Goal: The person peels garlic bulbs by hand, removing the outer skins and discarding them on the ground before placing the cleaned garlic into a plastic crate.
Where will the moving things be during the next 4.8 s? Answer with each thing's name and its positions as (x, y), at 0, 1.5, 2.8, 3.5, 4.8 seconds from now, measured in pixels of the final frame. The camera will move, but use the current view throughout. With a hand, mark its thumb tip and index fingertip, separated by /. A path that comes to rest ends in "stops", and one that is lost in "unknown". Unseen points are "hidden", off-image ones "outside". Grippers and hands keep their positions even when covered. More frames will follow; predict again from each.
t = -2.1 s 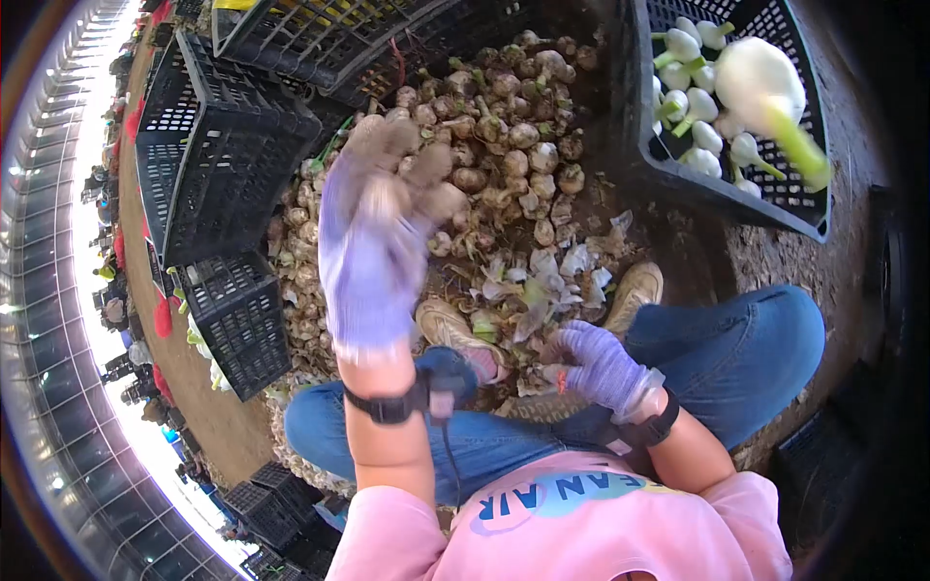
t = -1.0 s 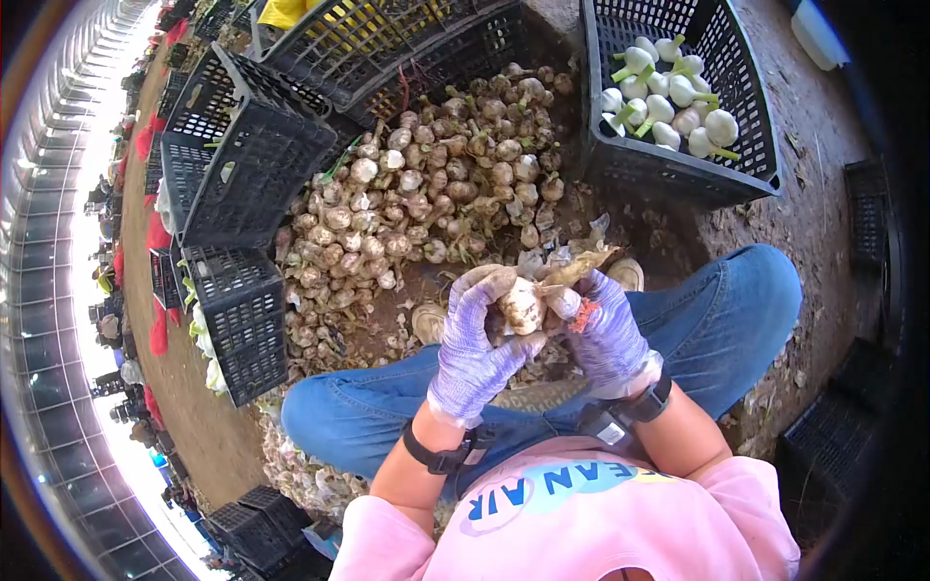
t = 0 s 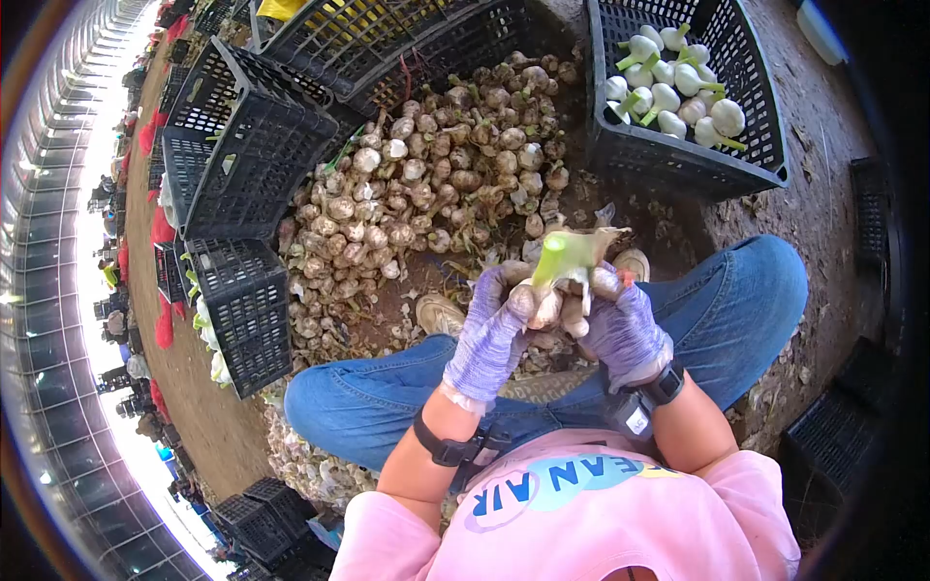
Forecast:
garlic bulb with green stem: (545, 295) (537, 305) (528, 302) (523, 324) (513, 322)
left hand: (522, 292)/(529, 272) (552, 351)/(514, 286) (492, 289)/(518, 269) (490, 303)/(512, 284) (484, 311)/(492, 287)
right hand: (597, 272)/(567, 267) (563, 310)/(554, 259) (607, 302)/(561, 271) (551, 312)/(551, 297) (541, 321)/(531, 296)

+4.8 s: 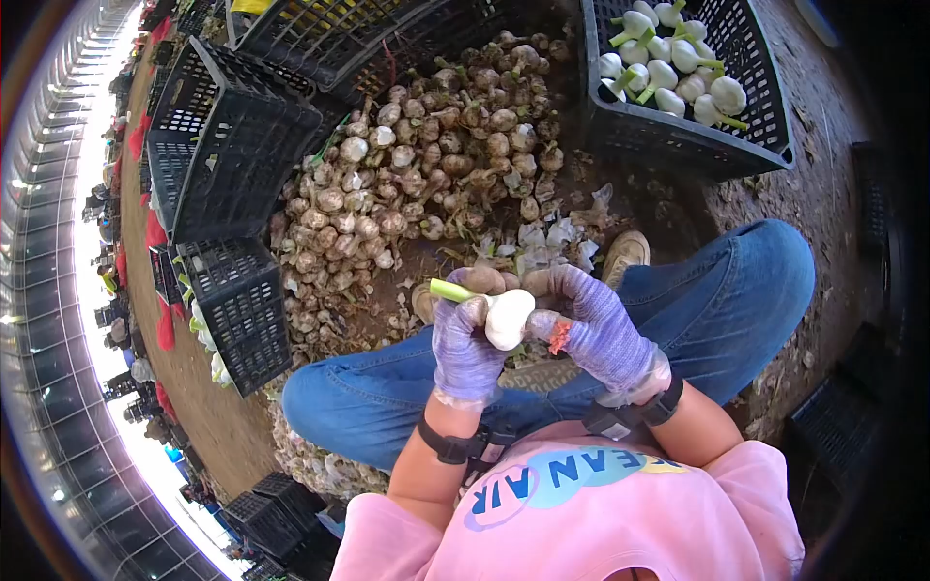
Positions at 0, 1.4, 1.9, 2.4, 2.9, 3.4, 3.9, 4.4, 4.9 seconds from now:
garlic bulb with green stem: (507, 318) (534, 229) (513, 313) (507, 374) (500, 370) (503, 373) (525, 345) (526, 350) (496, 392)
garlic bulb with green stem: hidden hidden (521, 281) (527, 336) (523, 314) (520, 312) (543, 308) (543, 316) (536, 327)
left hand: (475, 308)/(483, 281) (542, 238)/(533, 207) (526, 318)/(516, 262) (547, 365)/(522, 314) (489, 307)/(524, 284) (476, 320)/(514, 277) (542, 331)/(540, 283) (557, 340)/(541, 291) (494, 320)/(542, 299)
right hand: (536, 317)/(525, 289) (565, 259)/(560, 252) (567, 256)/(549, 266) (554, 315)/(541, 290) (568, 338)/(546, 315) (642, 260)/(604, 245) (572, 307)/(558, 273) (574, 301)/(560, 274) (575, 330)/(563, 316)

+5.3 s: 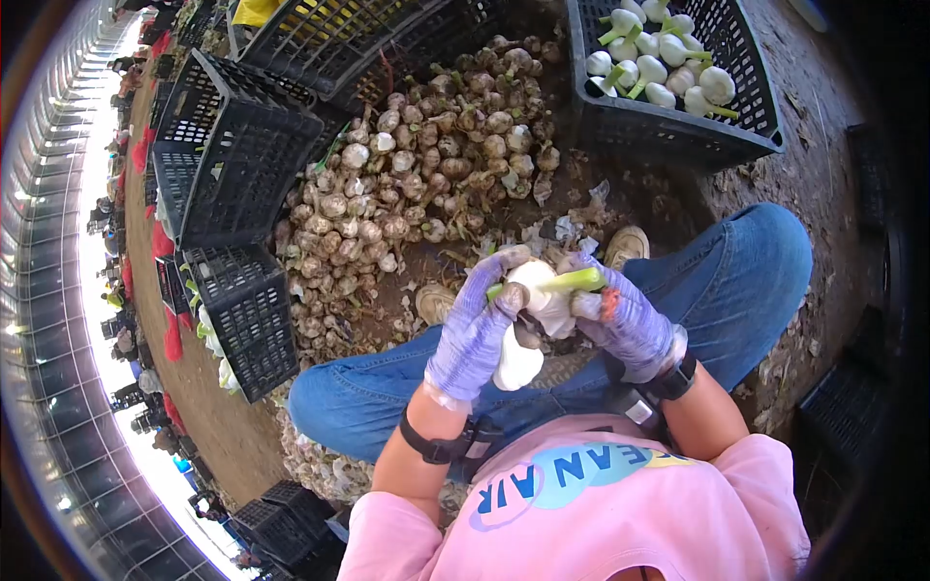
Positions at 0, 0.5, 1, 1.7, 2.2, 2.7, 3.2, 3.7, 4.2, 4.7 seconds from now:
garlic bulb with green stem: (516, 363) (515, 348) (510, 353) (503, 359) (513, 347) (525, 354) (520, 354) (522, 357) (525, 356) (467, 320)
garlic bulb with green stem: (533, 286) (528, 274) (527, 282) (517, 293) (530, 287) (521, 301) (515, 298) (519, 305) (514, 305) (419, 266)
left hand: (518, 289)/(513, 254) (523, 284)/(512, 261) (536, 311)/(524, 282) (489, 299)/(494, 268) (506, 285)/(506, 252) (499, 280)/(519, 261) (474, 274)/(511, 262) (486, 271)/(519, 270) (487, 272)/(520, 269) (382, 251)/(425, 234)
right hand: (576, 304)/(554, 280) (573, 295)/(557, 277) (559, 301)/(555, 272) (574, 263)/(567, 264) (537, 315)/(545, 251) (547, 307)/(551, 278) (571, 289)/(562, 250) (539, 320)/(537, 277) (543, 322)/(550, 302) (537, 337)/(536, 314)

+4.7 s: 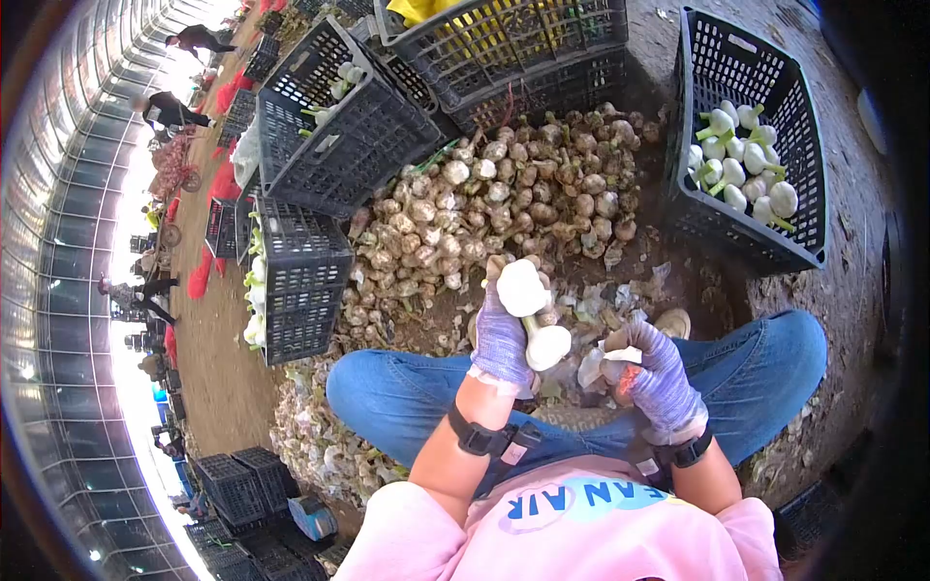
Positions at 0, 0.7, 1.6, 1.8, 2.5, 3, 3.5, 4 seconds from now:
garlic bulb with green stem: (546, 346) (421, 269) hidden hidden hidden hidden hidden hidden
garlic bulb with green stem: (520, 288) (428, 219) hidden hidden hidden hidden hidden hidden
garlic bulb with green stem: hidden hidden hidden (536, 182) (585, 281) (573, 353) (568, 345) (577, 340)
left hand: (493, 265)/(533, 262) (413, 207)/(408, 201) (503, 181)/(502, 162) (545, 188)/(539, 173) (595, 298)/(583, 256) (585, 379)/(570, 318) (532, 329)/(585, 325) (558, 316)/(572, 299)
right hand: (608, 371)/(610, 353) (596, 347)/(596, 338) (597, 337)/(590, 327) (595, 329)/(589, 320) (622, 295)/(620, 280) (592, 340)/(591, 325) (591, 356)/(591, 331) (604, 342)/(589, 324)

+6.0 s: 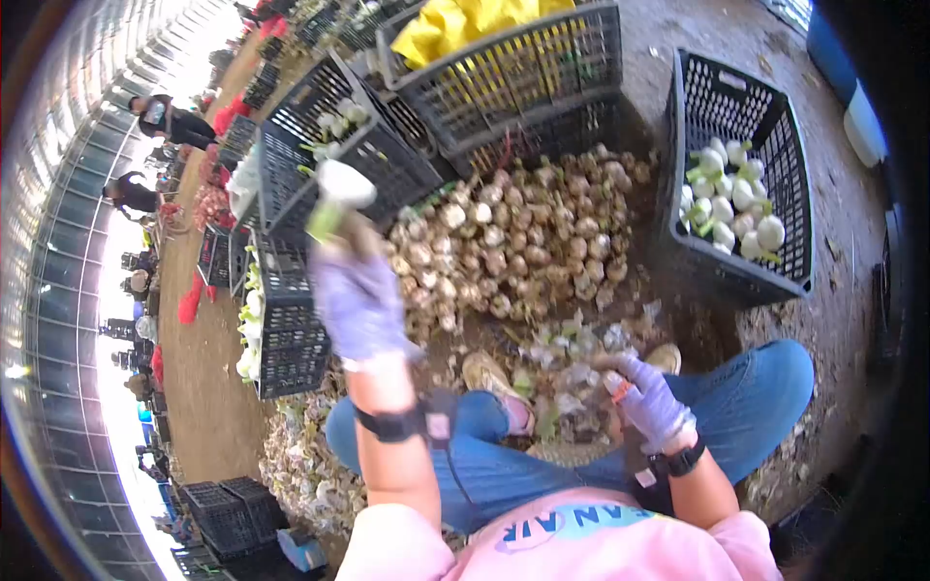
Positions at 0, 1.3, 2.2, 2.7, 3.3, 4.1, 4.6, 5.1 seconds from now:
garlic bulb with green stem: hidden (592, 357) (586, 386) (592, 383) (589, 378) (584, 399) (536, 324) (303, 171)
left hand: (345, 233)/(336, 206) (594, 385)/(591, 330) (586, 385)/(581, 354) (590, 385)/(599, 360) (572, 383)/(577, 358) (575, 405)/(572, 384) (511, 335)/(519, 315) (310, 241)/(326, 219)
right hand: (606, 380)/(596, 367) (618, 352)/(613, 330) (620, 389)/(610, 368) (644, 367)/(616, 359) (631, 378)/(630, 352) (629, 375)/(626, 369) (671, 367)/(669, 350) (601, 381)/(601, 379)

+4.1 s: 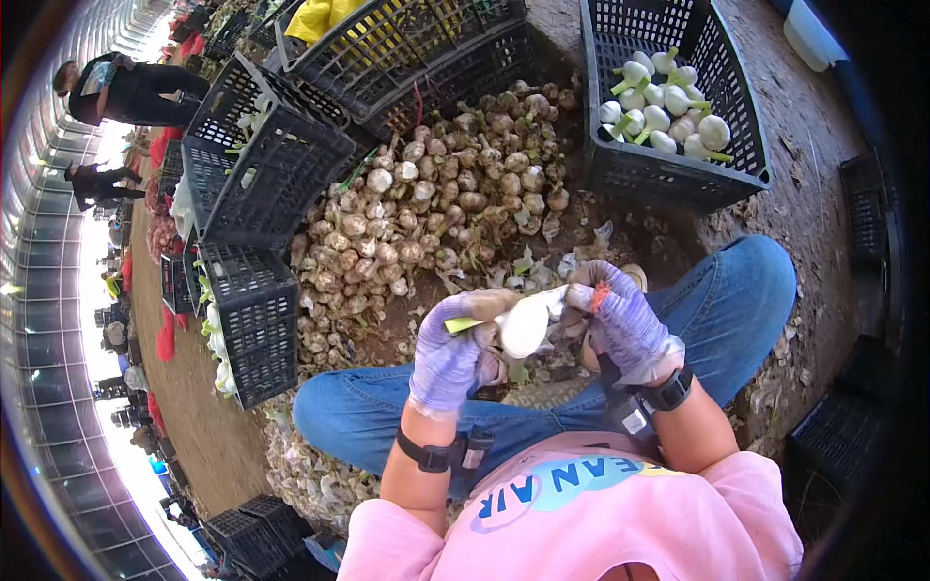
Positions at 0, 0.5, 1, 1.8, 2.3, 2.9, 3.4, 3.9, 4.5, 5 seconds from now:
garlic bulb with green stem: (523, 328) (459, 259) (205, 167) hidden hidden hidden hidden hidden hidden hidden
garlic bulb with thin stem: hidden hidden hidden (509, 194) (527, 286) (515, 300) (524, 291) (487, 274) (522, 319) (509, 311)
left hand: (510, 335)/(502, 312) (432, 276)/(440, 254) (223, 230)/(235, 206) (526, 205)/(509, 182) (539, 321)/(521, 252) (490, 274)/(522, 278) (525, 295)/(528, 267) (466, 292)/(468, 259) (488, 320)/(504, 299) (486, 307)/(494, 280)
right hand: (571, 293)/(567, 289) (612, 274)/(607, 257) (547, 308)/(549, 307) (562, 259)/(560, 239) (550, 277)/(545, 261) (547, 312)/(544, 291) (582, 292)/(547, 288) (673, 225)/(641, 202) (542, 288)/(537, 287) (537, 308)/(531, 283)

